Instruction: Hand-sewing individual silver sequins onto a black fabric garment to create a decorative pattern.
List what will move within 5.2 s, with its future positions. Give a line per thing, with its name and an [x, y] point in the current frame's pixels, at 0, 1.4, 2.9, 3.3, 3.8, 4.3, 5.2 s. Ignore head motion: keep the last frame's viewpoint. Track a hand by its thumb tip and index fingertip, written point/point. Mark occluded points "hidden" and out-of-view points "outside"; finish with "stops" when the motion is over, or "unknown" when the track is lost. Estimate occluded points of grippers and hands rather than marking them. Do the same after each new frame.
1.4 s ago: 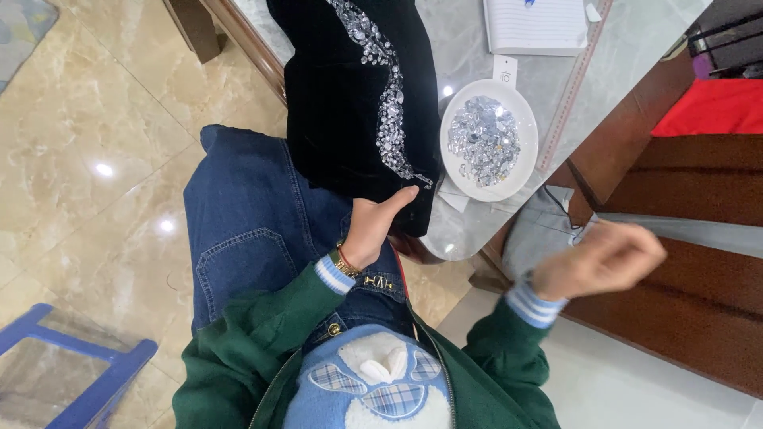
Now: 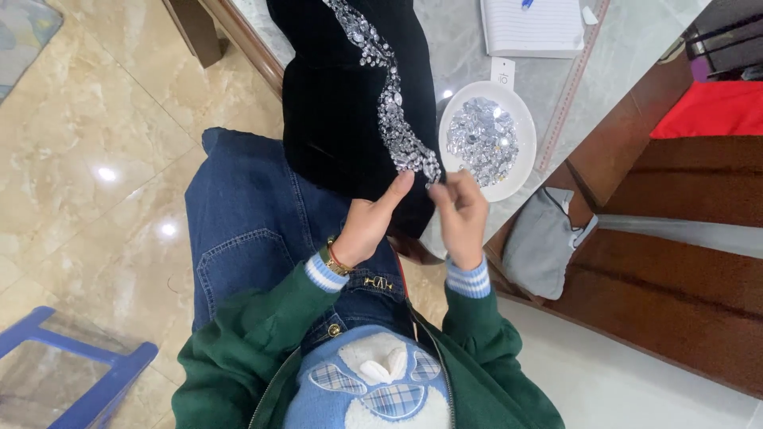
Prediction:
left hand: [409, 191]/[407, 180] [424, 206]/[417, 183] [407, 181]/[399, 165] [417, 192]/[403, 172] [395, 185]/[393, 181] [416, 199]/[405, 190] [406, 191]/[388, 167]
right hand: [435, 184]/[436, 179] [430, 192]/[430, 188] [437, 200]/[435, 199] [431, 201]/[430, 198] [423, 203]/[422, 195] [428, 206]/[425, 199] [427, 208]/[426, 202]

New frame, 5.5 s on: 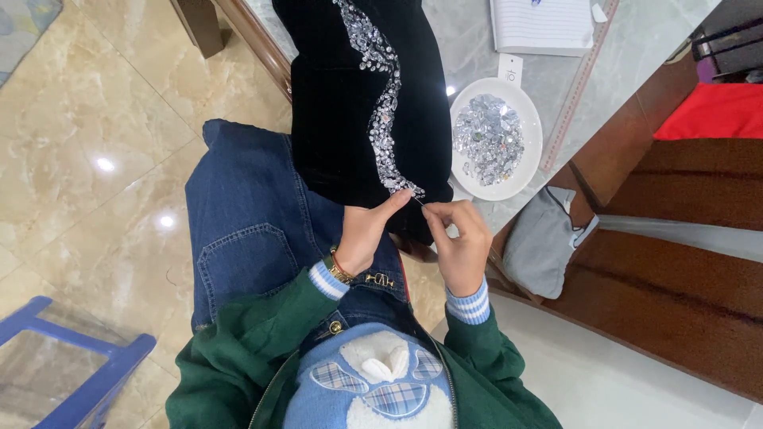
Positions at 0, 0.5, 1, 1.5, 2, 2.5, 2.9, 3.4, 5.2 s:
left hand: [412, 189]/[394, 164] [412, 190]/[395, 164] [406, 190]/[390, 163] [413, 193]/[398, 166] [415, 196]/[402, 170] [414, 196]/[402, 169] [415, 193]/[403, 169] [423, 202]/[414, 178] [418, 198]/[398, 163]
right hand: [426, 208]/[427, 206] [428, 209]/[427, 207] [427, 206]/[426, 205] [426, 205]/[426, 203] [429, 206]/[426, 203] [428, 205]/[427, 203] [428, 204]/[429, 200] [428, 204]/[430, 198] outside/[706, 132]

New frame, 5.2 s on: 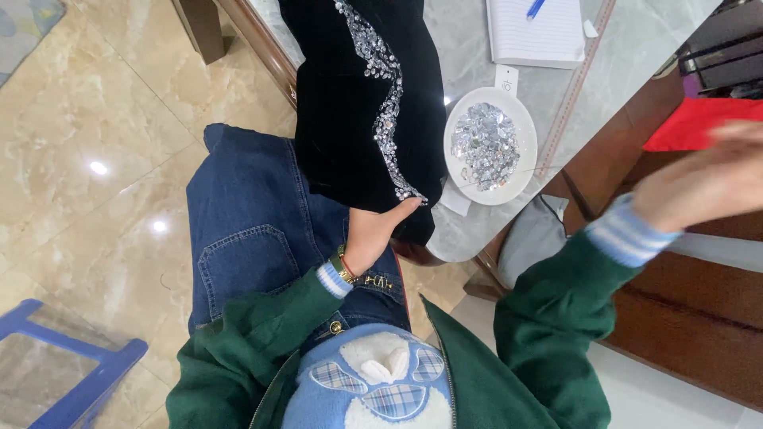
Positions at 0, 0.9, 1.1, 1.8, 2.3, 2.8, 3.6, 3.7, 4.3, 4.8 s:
sewing needle with dark thread: hidden hidden [419, 192] [557, 81] [676, 52] [528, 125] [440, 198] [430, 194] [419, 192] [418, 190]
left hand: [418, 202]/[399, 168] [413, 194]/[405, 175] [414, 197]/[406, 178] [415, 200]/[408, 184] [416, 203]/[411, 189] [408, 194]/[400, 182] [419, 209]/[408, 187] [419, 202]/[409, 181] [414, 200]/[405, 182] [410, 198]/[403, 179]
right hand: [759, 149]/[690, 141] [425, 174]/[417, 171] [414, 193]/[412, 190] [566, 67]/[565, 77] [700, 35]/[695, 50] [536, 127]/[531, 117] [455, 198]/[445, 192] [445, 194]/[436, 189] [427, 188]/[424, 184] [426, 186]/[422, 180]

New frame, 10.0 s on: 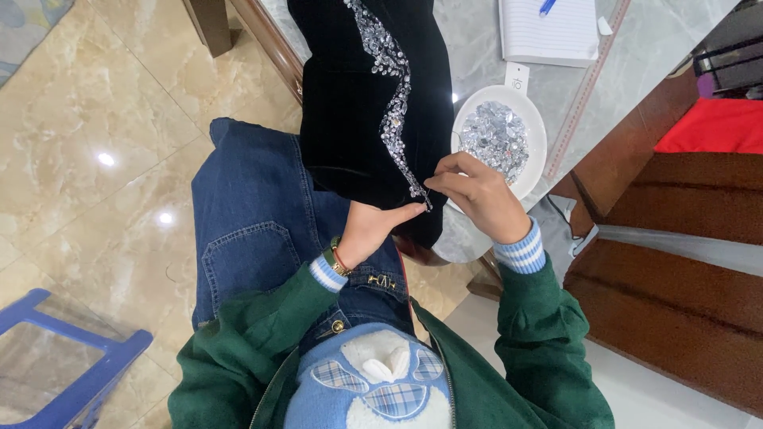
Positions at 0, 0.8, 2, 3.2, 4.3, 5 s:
sewing needle with dark thread: [426, 187] [425, 187] [424, 187] [424, 190] [421, 202] [426, 209]
left hand: [419, 205]/[413, 178] [421, 200]/[418, 183] [420, 201]/[414, 175] [430, 215]/[425, 190] [419, 204]/[417, 187] [421, 211]/[413, 192]
right hand: [435, 183]/[428, 184] [436, 185]/[428, 185] [434, 184]/[425, 184] [436, 187]/[425, 187] [426, 209]/[417, 202] [427, 209]/[424, 212]

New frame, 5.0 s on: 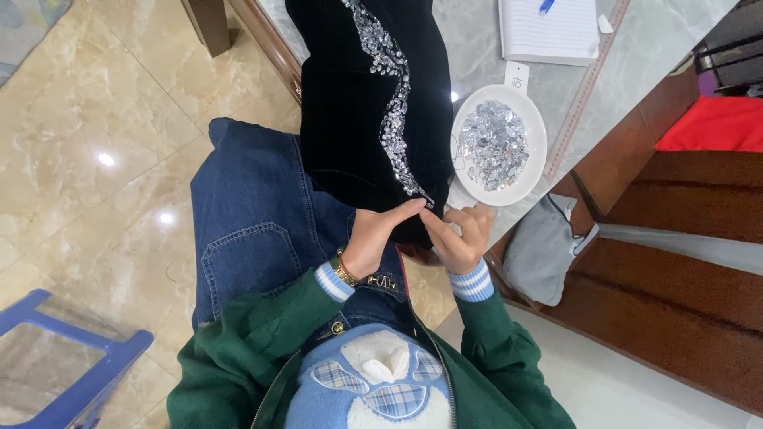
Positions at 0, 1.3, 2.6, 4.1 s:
right hand: [428, 208]/[424, 211] [439, 209]/[438, 206] [447, 209]/[445, 210] [456, 221]/[448, 225]

